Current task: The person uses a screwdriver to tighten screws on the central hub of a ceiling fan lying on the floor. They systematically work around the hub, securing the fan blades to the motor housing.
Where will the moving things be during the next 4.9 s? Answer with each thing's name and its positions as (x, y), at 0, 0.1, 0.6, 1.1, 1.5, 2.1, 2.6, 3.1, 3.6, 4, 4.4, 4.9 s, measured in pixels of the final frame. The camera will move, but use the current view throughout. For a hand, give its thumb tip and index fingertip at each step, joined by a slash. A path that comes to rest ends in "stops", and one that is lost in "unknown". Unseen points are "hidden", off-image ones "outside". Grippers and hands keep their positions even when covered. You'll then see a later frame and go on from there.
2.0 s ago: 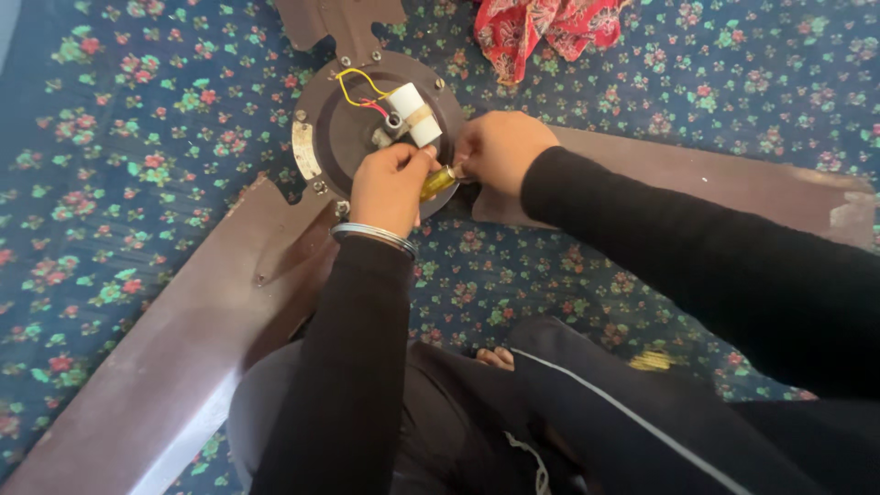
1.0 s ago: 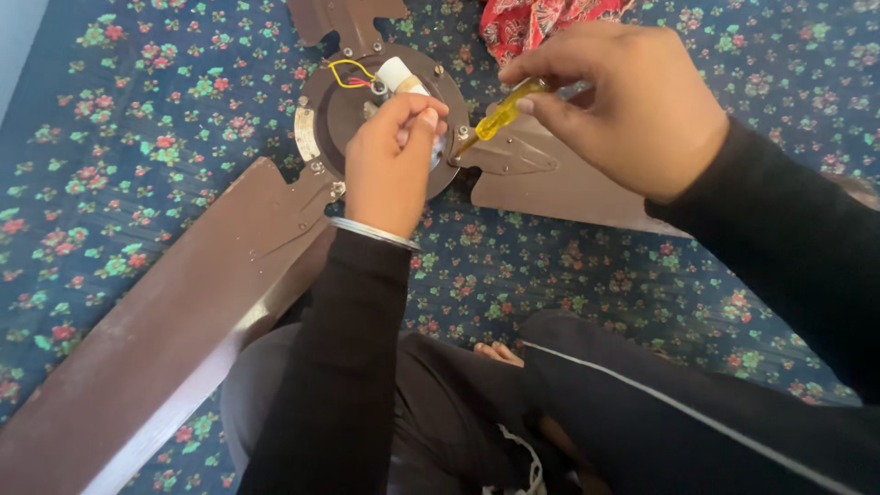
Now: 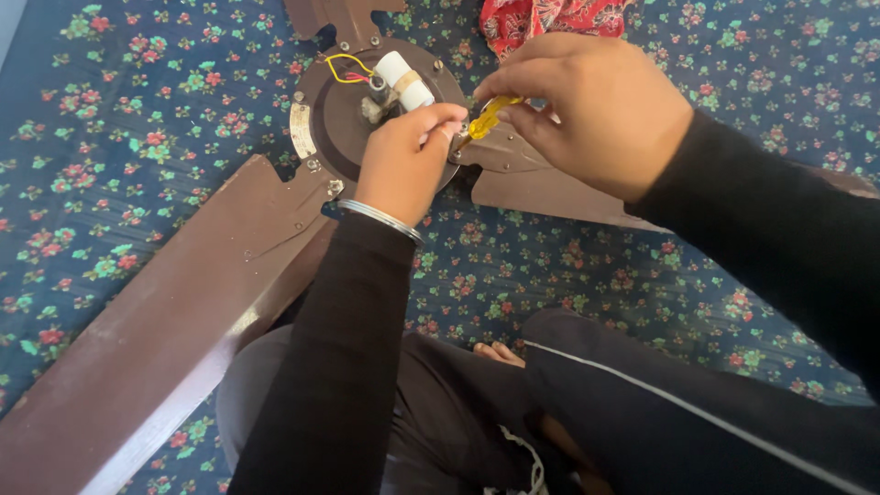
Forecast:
yellow-handled screwdriver: (483, 124) (483, 124) (467, 135) (465, 131) (474, 124) (473, 127) (474, 124) (479, 106) (464, 137) (469, 122) (469, 131) (474, 116)
left hand: (449, 127)/(456, 116) (452, 128)/(460, 114) (468, 146)/(470, 121) (470, 147)/(463, 124) (478, 146)/(473, 121) (481, 144)/(468, 123) (481, 141)/(477, 118) (478, 140)/(478, 116) (476, 148)/(473, 118) (473, 140)/(468, 113) (481, 148)/(479, 106) (471, 133)/(473, 113)
right hand: (510, 113)/(492, 89) (508, 114)/(493, 90) (479, 120)/(461, 120) (480, 113)/(489, 77) (496, 118)/(477, 96) (455, 94)/(470, 82) (497, 113)/(492, 83) (476, 126)/(510, 87) (455, 120)/(490, 90) (475, 136)/(474, 95) (460, 120)/(496, 75) (508, 113)/(511, 73)

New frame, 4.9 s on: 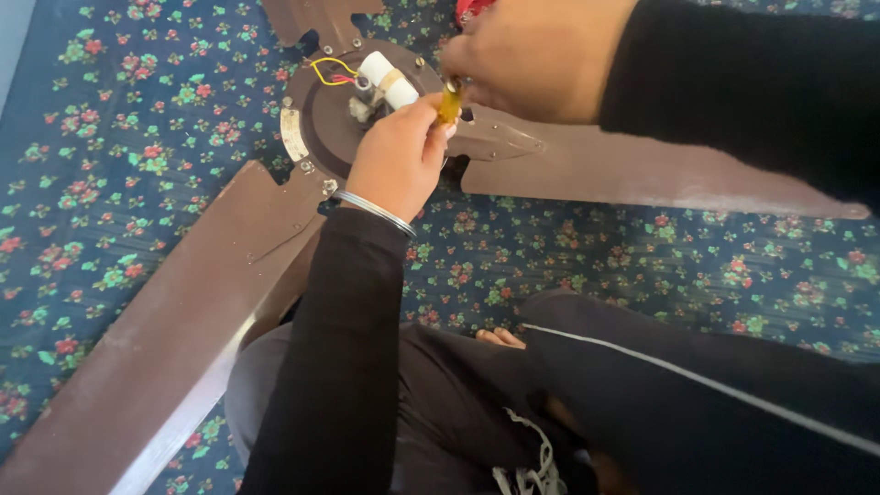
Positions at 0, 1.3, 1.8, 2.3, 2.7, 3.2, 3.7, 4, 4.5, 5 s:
yellow-handled screwdriver: (448, 107) (458, 124) (453, 124) (439, 109) (442, 124) (438, 120) (445, 123) (447, 123) stops
left hand: (447, 124)/(447, 105) (467, 141)/(456, 118) (458, 134)/(459, 112) (448, 132)/(445, 115) (453, 135)/(448, 124) (455, 130)/(447, 117) (458, 132)/(448, 122) (453, 130)/(451, 115) (443, 131)/(436, 119) (459, 120)/(448, 110)
right hand: (480, 101)/(480, 62) (453, 97)/(505, 88) (469, 111)/(513, 89) (455, 113)/(473, 72) (491, 114)/(474, 93) (436, 115)/(455, 102) (464, 134)/(466, 95) (449, 104)/(494, 105) (452, 121)/(460, 85) (465, 123)/(483, 98)

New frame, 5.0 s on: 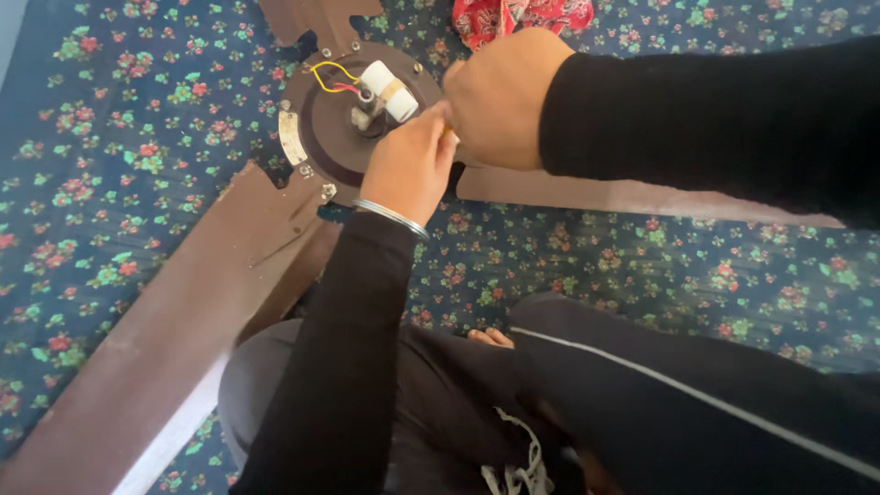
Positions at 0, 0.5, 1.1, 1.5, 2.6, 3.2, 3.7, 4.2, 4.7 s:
yellow-handled screwdriver: (448, 135) (439, 106) (402, 105) (422, 109) (423, 117) (454, 125) (464, 116) (473, 107) (414, 117)
left hand: (454, 130)/(443, 121) (442, 130)/(434, 87) (414, 92)/(414, 86) (436, 116)/(439, 103) (432, 117)/(437, 111) (431, 68)/(455, 109) (455, 76)/(466, 136) (487, 67)/(459, 120) (377, 70)/(412, 104)
right hand: (460, 133)/(477, 109) (433, 134)/(457, 90) (510, 196)/(501, 117) (508, 198)/(501, 119) (507, 199)/(498, 122) (508, 198)/(498, 120) stops

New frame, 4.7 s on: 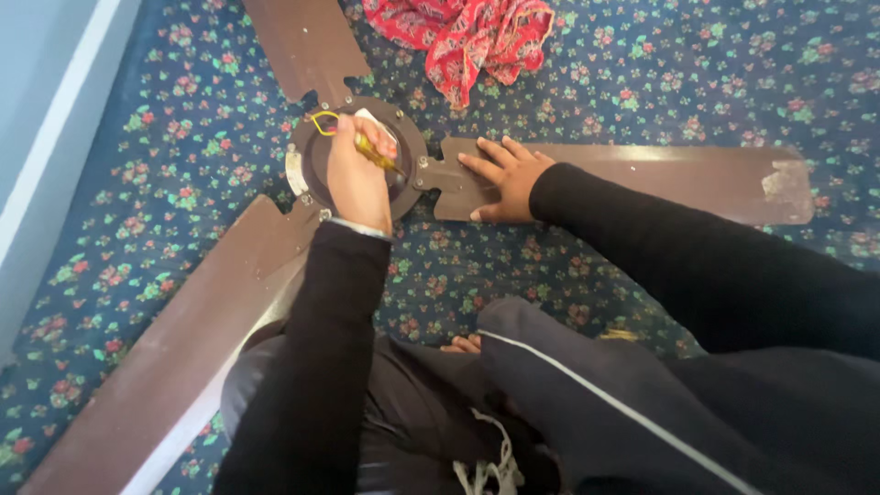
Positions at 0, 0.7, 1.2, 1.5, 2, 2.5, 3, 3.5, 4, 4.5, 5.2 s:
yellow-handled screwdriver: (373, 153) (395, 152) (393, 158) (402, 155) (396, 151) (390, 146) (383, 141) (463, 215) (428, 312) (425, 344) (426, 93)
left hand: (339, 118)/(369, 143) (370, 123)/(394, 141) (360, 125)/(389, 141) (376, 125)/(400, 142) (422, 133)/(440, 147) (430, 115)/(440, 158) (346, 111)/(376, 86) (319, 121)/(321, 109) (347, 136)/(327, 122) stops
right hand: (478, 222)/(463, 156) (473, 222)/(460, 157) (476, 224)/(462, 161) (475, 225)/(460, 160) (484, 228)/(465, 164) (490, 232)/(467, 168) (398, 163)/(391, 129) (439, 232)/(422, 175) (435, 289)/(437, 265) (439, 349)/(442, 329) (420, 108)/(433, 89)

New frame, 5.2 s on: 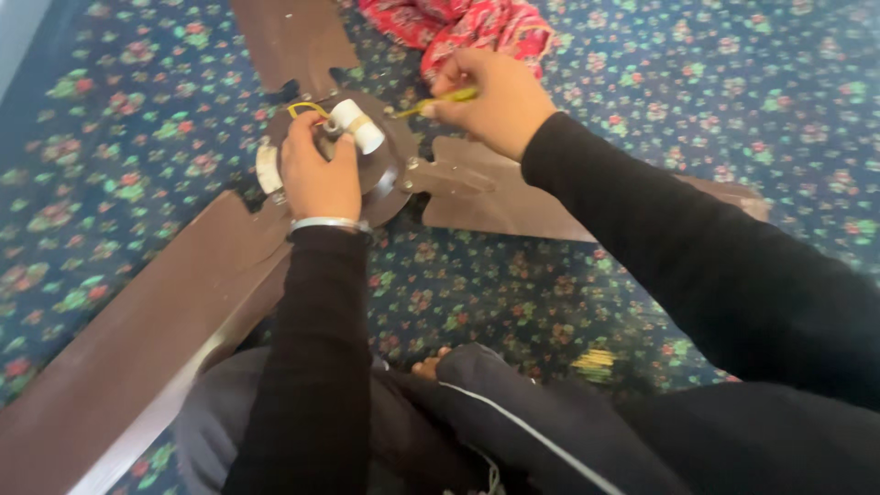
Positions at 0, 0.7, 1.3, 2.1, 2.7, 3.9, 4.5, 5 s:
yellow-handled screwdriver: (443, 99) (406, 57) (404, 99) (410, 97) (408, 101) (389, 92) (402, 146) (414, 100)
left hand: (343, 137)/(314, 115) (346, 126)/(320, 97) (347, 123)/(327, 97) (350, 125)/(331, 102) (353, 125)/(333, 100) (354, 130)/(335, 102) (355, 129)/(344, 102) (358, 132)/(346, 104)
right hand: (432, 113)/(446, 95) (425, 9)/(429, 54) (417, 74)/(429, 102) (427, 58)/(439, 89) (388, 92)/(389, 116) (365, 94)/(380, 119) (375, 143)/(392, 168) (393, 50)/(424, 79)

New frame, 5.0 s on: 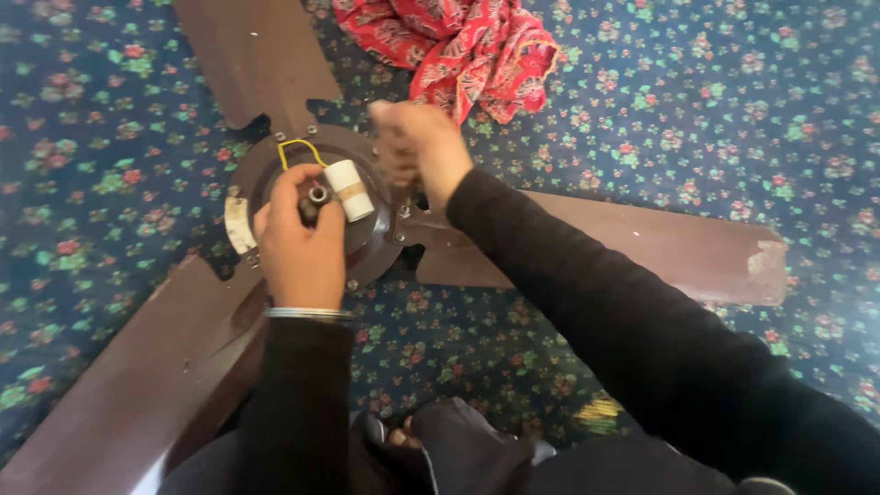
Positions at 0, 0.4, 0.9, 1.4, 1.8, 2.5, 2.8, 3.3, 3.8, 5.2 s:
yellow-handled screwdriver: (410, 176) (418, 148) (382, 102) (388, 115) (398, 106) (398, 103) (413, 101) (432, 90) (415, 104) (424, 136)
right hand: (382, 104)/(422, 142) (430, 48)/(427, 82) (364, 21)/(396, 74) (378, 31)/(404, 82) (398, 14)/(423, 68) (385, 7)/(414, 56) (432, 5)/(445, 51) outside/(474, 44) (442, 15)/(443, 66) (426, 119)/(439, 105)

